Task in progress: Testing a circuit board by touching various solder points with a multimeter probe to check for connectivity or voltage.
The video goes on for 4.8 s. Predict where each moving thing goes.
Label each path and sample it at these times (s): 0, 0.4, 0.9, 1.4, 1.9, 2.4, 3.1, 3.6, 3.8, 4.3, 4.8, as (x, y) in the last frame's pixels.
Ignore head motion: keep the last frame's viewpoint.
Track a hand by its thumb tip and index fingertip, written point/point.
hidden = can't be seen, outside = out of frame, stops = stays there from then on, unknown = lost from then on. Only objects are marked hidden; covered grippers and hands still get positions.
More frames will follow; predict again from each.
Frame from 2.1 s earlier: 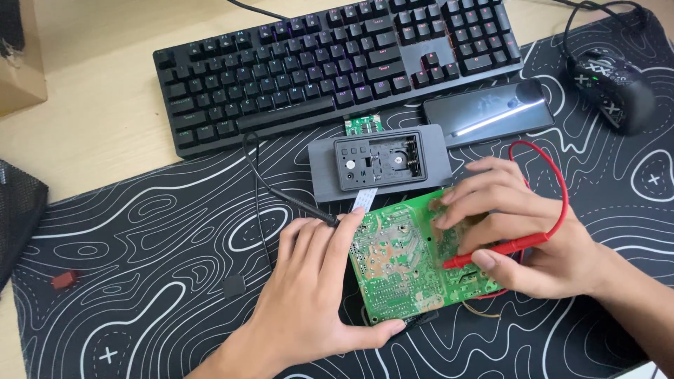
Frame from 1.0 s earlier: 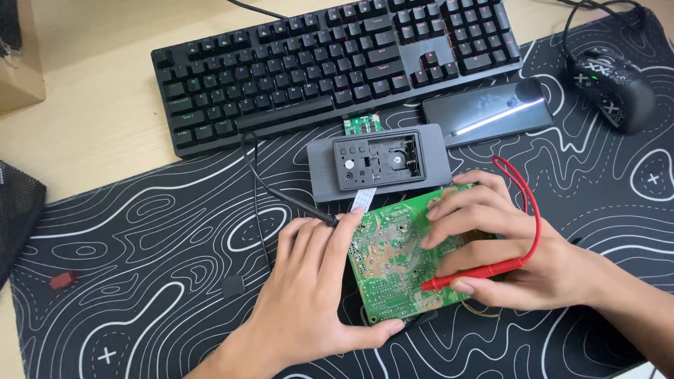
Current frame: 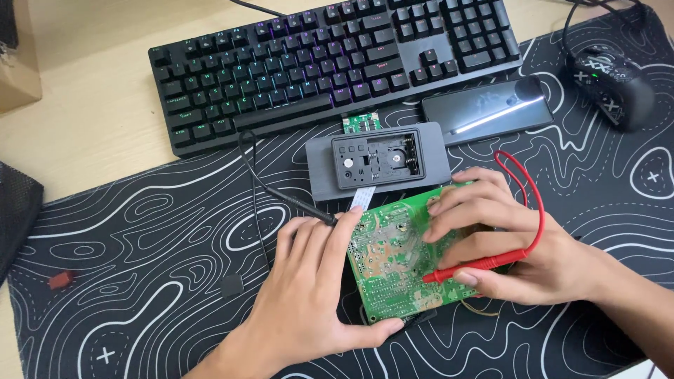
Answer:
red multimeter probe: (475, 266) (478, 258) (480, 248) (466, 261) (461, 286) (462, 288) (461, 295) (461, 300) (461, 302) (462, 305) (462, 308)
right hand: (456, 278)/(443, 273) (459, 270)/(443, 264) (461, 256)/(444, 253) (452, 274)/(427, 260) (444, 296)/(422, 277) (443, 301)/(423, 279) (442, 307)/(423, 287) (440, 311)/(428, 295) (441, 311)/(426, 294) (443, 315)/(423, 296) (445, 319)/(420, 302)

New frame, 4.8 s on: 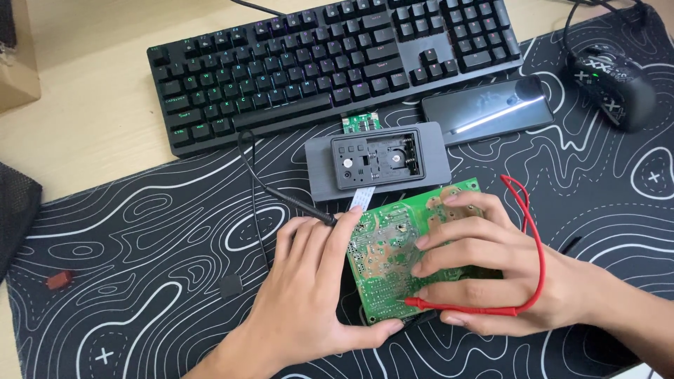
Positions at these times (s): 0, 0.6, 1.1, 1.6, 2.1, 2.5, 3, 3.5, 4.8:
red multimeter probe: (461, 308) (456, 300) (450, 294) (453, 280) (471, 283) (478, 273) (479, 262) (474, 259) (457, 284)
right hand: (444, 319)/(419, 302) (435, 309)/(419, 291) (432, 305)/(411, 283) (436, 289)/(416, 268) (450, 289)/(433, 277) (456, 278)/(439, 268) (455, 266)/(439, 256) (450, 264)/(435, 252) (441, 295)/(419, 276)

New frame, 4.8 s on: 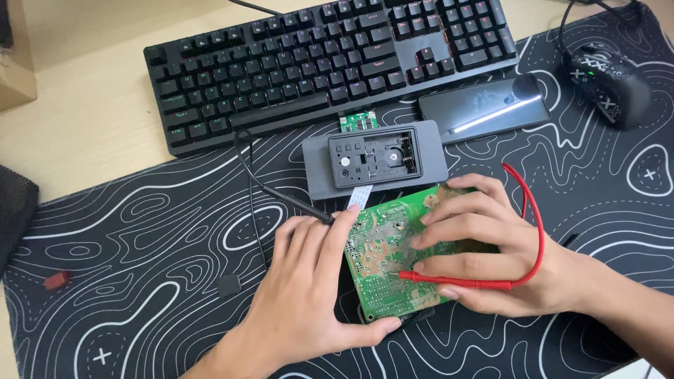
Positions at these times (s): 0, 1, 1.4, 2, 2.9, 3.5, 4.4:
red multimeter probe: (455, 281) (468, 290) (472, 289) (483, 279) (489, 258) (464, 258) (467, 269)
right hand: (438, 292)/(417, 273) (447, 297)/(427, 284) (449, 296)/(431, 285) (459, 283)/(444, 277) (464, 259)/(448, 254) (444, 266)/(428, 250) (445, 277)/(427, 263)

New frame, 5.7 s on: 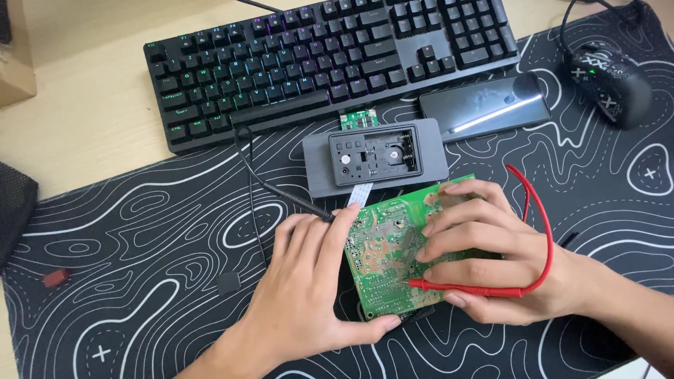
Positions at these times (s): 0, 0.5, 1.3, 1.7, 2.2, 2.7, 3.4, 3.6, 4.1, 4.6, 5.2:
red multimeter probe: (464, 288) (470, 287) (456, 297) (453, 299) (462, 272) (444, 267) (450, 247) (443, 250) (446, 259) (454, 258) (464, 251)
right hand: (443, 295)/(426, 282) (447, 293)/(430, 280) (435, 306)/(417, 290) (434, 309)/(414, 290) (441, 279)/(421, 264) (423, 273)/(408, 260) (429, 257)/(411, 242) (423, 258)/(406, 244) (427, 267)/(407, 253) (431, 264)/(414, 254) (442, 261)/(430, 255)

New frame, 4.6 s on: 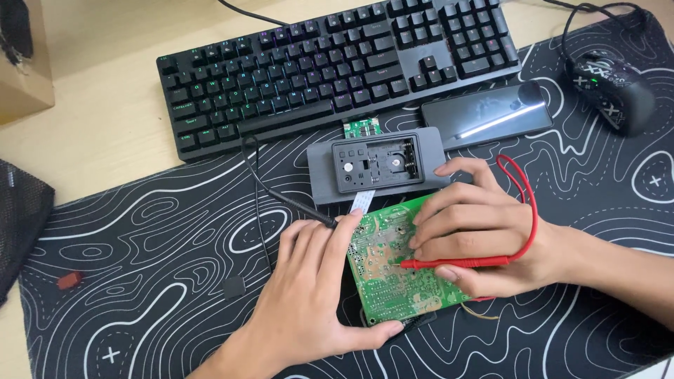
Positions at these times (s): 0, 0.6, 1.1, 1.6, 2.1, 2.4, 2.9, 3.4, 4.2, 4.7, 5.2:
red multimeter probe: (455, 263) (465, 257) (468, 256) (476, 254) (476, 237) (462, 246) (459, 252) (454, 257) (465, 246) (476, 241) (482, 240)
right hand: (432, 270)/(416, 260) (443, 266)/(431, 260) (444, 266)/(433, 261) (454, 261)/(448, 263) (451, 244)/(444, 247) (436, 259)/(427, 249) (434, 265)/(420, 252) (432, 270)/(414, 256) (443, 252)/(429, 246) (452, 244)/(439, 248) (458, 241)/(442, 247)

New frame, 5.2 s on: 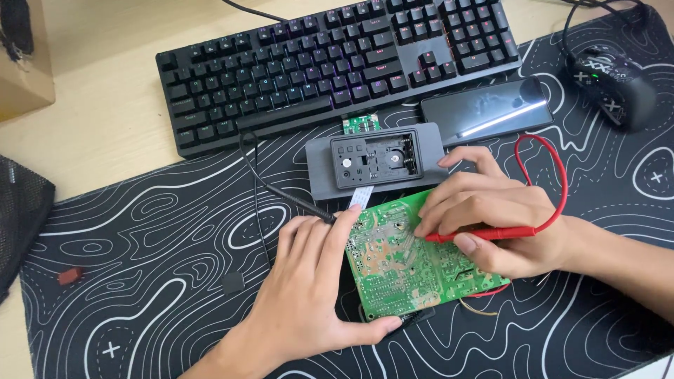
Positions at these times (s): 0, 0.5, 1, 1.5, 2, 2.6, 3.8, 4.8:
red multimeter probe: (480, 235) (494, 235) (513, 217) (501, 238) (489, 248) (487, 261) (502, 244) (517, 226)
right hand: (456, 237)/(440, 242) (467, 236)/(455, 242) (485, 215)/(472, 226) (474, 241)/(459, 250) (463, 256)/(447, 259) (459, 266)/(450, 271) (472, 246)/(462, 253) (478, 227)/(472, 235)

